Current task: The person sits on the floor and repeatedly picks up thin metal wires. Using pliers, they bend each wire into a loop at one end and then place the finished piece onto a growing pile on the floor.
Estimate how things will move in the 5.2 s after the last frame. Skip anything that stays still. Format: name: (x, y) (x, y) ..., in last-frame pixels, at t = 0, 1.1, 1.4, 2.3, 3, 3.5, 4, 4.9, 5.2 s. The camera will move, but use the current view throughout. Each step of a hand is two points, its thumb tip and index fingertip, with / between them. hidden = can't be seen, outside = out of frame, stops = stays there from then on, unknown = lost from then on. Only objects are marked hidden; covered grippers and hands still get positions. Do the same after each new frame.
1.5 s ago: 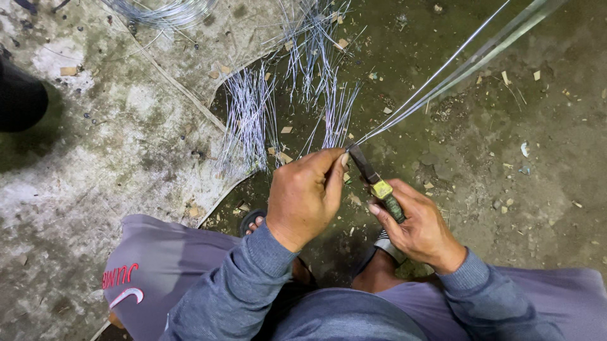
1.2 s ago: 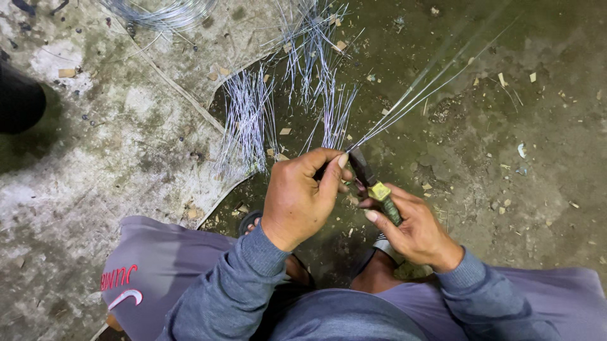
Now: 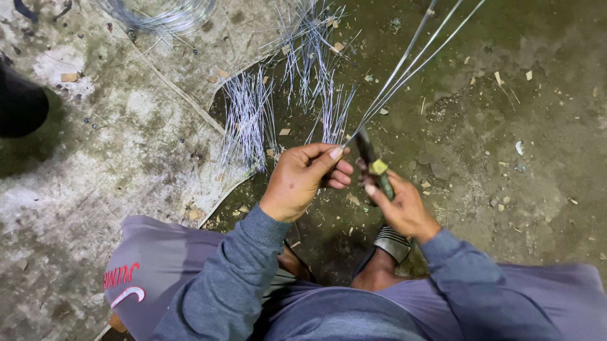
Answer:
pliers with yellow-green and pink handles: (377, 168) (392, 206) stops
bundle of thin metal wires: (398, 81) (354, 125) (349, 130) (344, 135) hidden hidden hidden hidden hidden
bundle of thin metal wires: hidden hidden hidden hidden hidden hidden (276, 127) (332, 151) (331, 155)
left hand: (336, 152)/(348, 154) (332, 181)/(335, 182) (332, 189)/(332, 191) (294, 189)/(288, 178) (292, 181)/(291, 164) (284, 172)/(284, 170) (288, 177)/(288, 176) (332, 166)/(332, 161) (333, 171)/(326, 156)
right hand: (368, 189)/(364, 177) (331, 172)/(329, 178) (335, 175)/(332, 175) (315, 183)/(313, 177) (320, 198)/(314, 193) (335, 181)/(333, 176) (413, 175)/(407, 164) (379, 209)/(373, 198) (369, 210)/(365, 200)

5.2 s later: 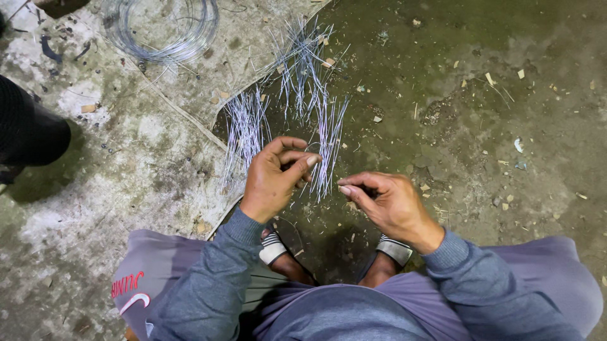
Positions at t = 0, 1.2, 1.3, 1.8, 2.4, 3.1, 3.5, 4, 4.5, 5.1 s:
bundle of thin metal wires: (310, 147) (293, 172) (295, 177) (380, 146) (378, 148) (386, 152) (380, 145) (375, 153) (363, 163) (360, 169)
left hand: (312, 160)/(307, 148) (340, 172)/(350, 155) (343, 182)/(352, 168) (344, 182)/(360, 182) (342, 179)/(357, 183) (344, 182)/(358, 194) (331, 182)/(343, 191) (337, 183)/(346, 194) (363, 165)/(362, 155) (358, 173)/(356, 162)
right hand: (346, 191)/(342, 184) (354, 168)/(348, 171) (362, 158)/(356, 162) (429, 106)/(425, 110) (448, 102)/(442, 106) (486, 97)/(463, 103) (453, 105)/(432, 103) (428, 121)/(425, 121) (374, 157)/(372, 156) (369, 165)/(367, 167)

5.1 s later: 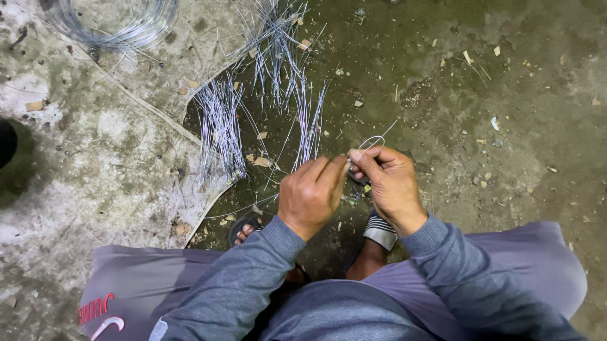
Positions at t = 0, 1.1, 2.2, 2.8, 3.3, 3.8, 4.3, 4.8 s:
bundle of thin metal wires: (347, 161) (350, 164) (341, 159) (354, 182) (346, 174) (350, 184) (345, 174) (347, 187)
left hand: (345, 167)/(342, 156) (346, 169)/(345, 161) (337, 166)/(341, 162) (349, 189)/(352, 186) (339, 181)/(339, 171) (343, 189)/(348, 181) (339, 181)/(340, 172) (338, 191)/(344, 183)
right hand: (357, 155)/(355, 158) (390, 142)/(367, 146) (364, 164)/(364, 157) (369, 169)/(363, 167) (362, 195)/(358, 188) (357, 186)/(350, 188) (363, 190)/(362, 183) (354, 189)/(348, 192)

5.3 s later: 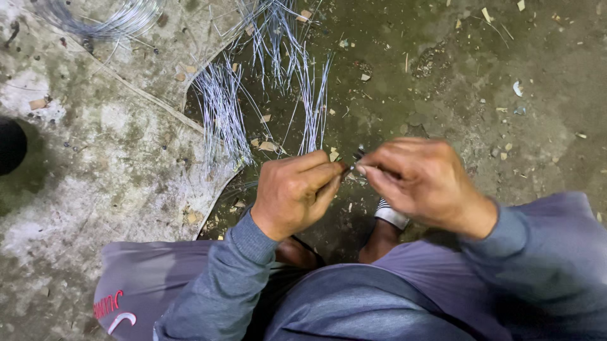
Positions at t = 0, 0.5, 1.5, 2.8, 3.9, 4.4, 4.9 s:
pliers with yellow-green and pink handles: (361, 154) (361, 154) (361, 154) (361, 154) (361, 154) (361, 154) (381, 167)
bundle of thin metal wires: (349, 169) (346, 165) (347, 174) (348, 181) (351, 95) (366, 89) (383, 66)
left hand: (340, 175)/(338, 172) (337, 171)/(336, 164) (337, 179)/(337, 174) (345, 194)/(344, 186) (345, 175)/(332, 156) (346, 173)/(349, 164) (327, 156)/(326, 144)
right hand: (367, 171)/(365, 166) (360, 176)/(352, 176) (374, 146)/(361, 143) (361, 190)/(357, 189) (364, 151)/(357, 151) (362, 131)/(354, 129) (389, 188)/(398, 169)

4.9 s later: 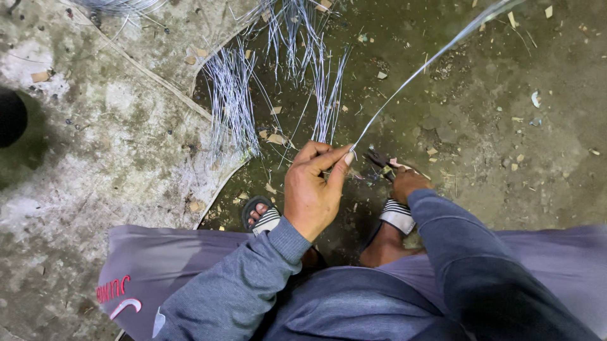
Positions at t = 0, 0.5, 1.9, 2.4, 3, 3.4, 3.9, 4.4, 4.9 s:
pliers with yellow-green and pink handles: (391, 171) (393, 169) (375, 161) (372, 165) (374, 165) (374, 167) (376, 169) (370, 164) (372, 167)
bundle of thin metal wires: (417, 71) (367, 66) (339, 44) (353, 46) (373, 55) (374, 57) (375, 57) (362, 55) (360, 52)
left hand: (348, 159)/(348, 146) (336, 149)/(334, 136) (332, 152)/(333, 135) (336, 156)/(338, 139) (344, 166)/(347, 167) (342, 165)/(346, 160) (346, 166)/(348, 161) (340, 157)/(342, 153) (332, 154)/(332, 139)
right hand: (394, 192)/(405, 173) (401, 185)/(406, 173) (386, 169)/(384, 142) (384, 172)/(385, 146) (386, 174)/(389, 152) (385, 175)/(390, 158) (388, 174)/(396, 140) (385, 172)/(395, 150) (359, 176)/(366, 179)

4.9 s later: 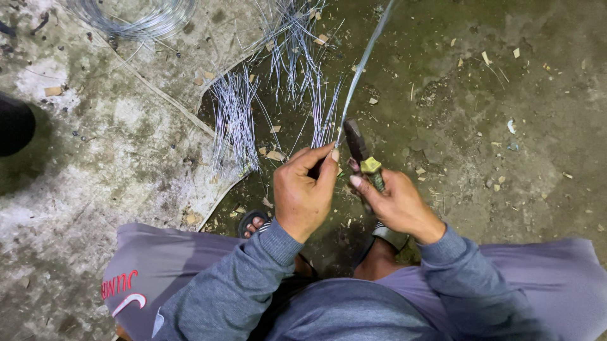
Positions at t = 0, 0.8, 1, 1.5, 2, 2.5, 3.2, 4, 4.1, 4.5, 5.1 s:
pliers with yellow-green and pink handles: (369, 166) (373, 181) (373, 181) (364, 182) (366, 186) (367, 186) (366, 187) (366, 188) (367, 189) stops
bundle of thin metal wires: (359, 68) (393, 75) (394, 76) (385, 67) (409, 83) (392, 82) (388, 81) (397, 89) (405, 88) (415, 92) (417, 88)
left hand: (333, 155)/(333, 143) (329, 156)/(327, 141) (328, 156)/(326, 141) (325, 153)/(323, 140) (331, 163)/(327, 153) (330, 157)/(329, 157) (330, 156)/(333, 163) (331, 158)/(340, 167) (329, 158)/(338, 165) (331, 162)/(341, 169) (332, 161)/(341, 170)
right hand: (354, 182)/(360, 186) (362, 192)/(366, 182) (362, 195)/(360, 182) (352, 202)/(356, 200) (353, 201)/(354, 190) (354, 200)/(354, 189) (351, 200)/(356, 194) (353, 201)/(357, 192) (352, 201)/(356, 190) (352, 198)/(353, 183) (358, 194)/(359, 181)

